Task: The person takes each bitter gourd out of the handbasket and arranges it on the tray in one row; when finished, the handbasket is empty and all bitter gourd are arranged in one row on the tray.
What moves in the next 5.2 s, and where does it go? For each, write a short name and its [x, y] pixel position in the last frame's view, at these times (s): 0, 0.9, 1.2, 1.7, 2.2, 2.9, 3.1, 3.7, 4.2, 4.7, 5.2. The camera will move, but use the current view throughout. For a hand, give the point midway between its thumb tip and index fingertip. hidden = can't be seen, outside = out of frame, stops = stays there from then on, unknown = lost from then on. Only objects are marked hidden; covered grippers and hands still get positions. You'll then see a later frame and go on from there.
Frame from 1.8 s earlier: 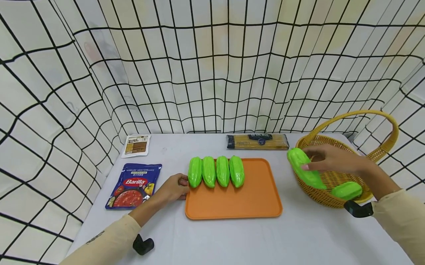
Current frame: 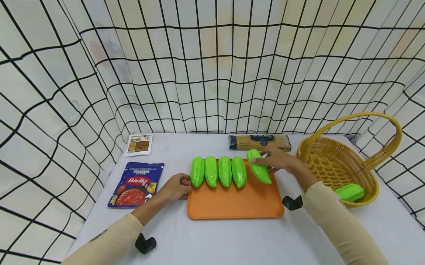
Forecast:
green bitter gourd: [349, 193] [349, 193] [349, 193] [349, 193] [349, 193] [349, 193] [349, 193] [347, 192] [327, 181] stops
right hand: [247, 158] [245, 161] [245, 160] [247, 160] [257, 160] [305, 163] [315, 164] [324, 171] [316, 157] [314, 161] [313, 169]

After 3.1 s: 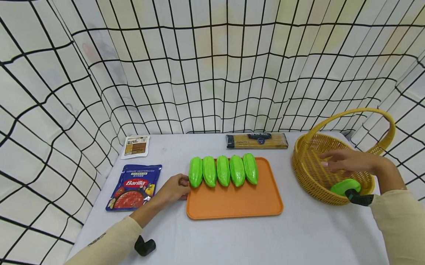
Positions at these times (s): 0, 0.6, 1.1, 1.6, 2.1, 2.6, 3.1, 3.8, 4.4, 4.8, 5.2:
green bitter gourd: [345, 187] [344, 188] [324, 177] [325, 178] [326, 178] [326, 179] [326, 175] [327, 163] [324, 162] [322, 170] [311, 176]
right hand: [312, 161] [320, 167] [312, 154] [311, 157] [311, 165] [310, 169] [310, 166] [312, 152] [312, 149] [308, 156] [295, 163]

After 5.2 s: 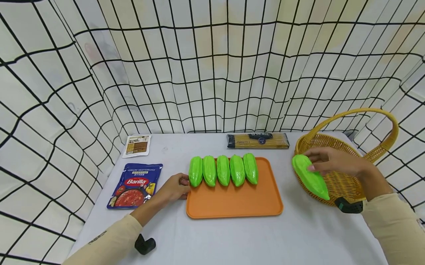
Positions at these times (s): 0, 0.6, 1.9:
green bitter gourd: [311, 177] [279, 174] [266, 168]
right hand: [295, 163] [266, 162] [255, 157]

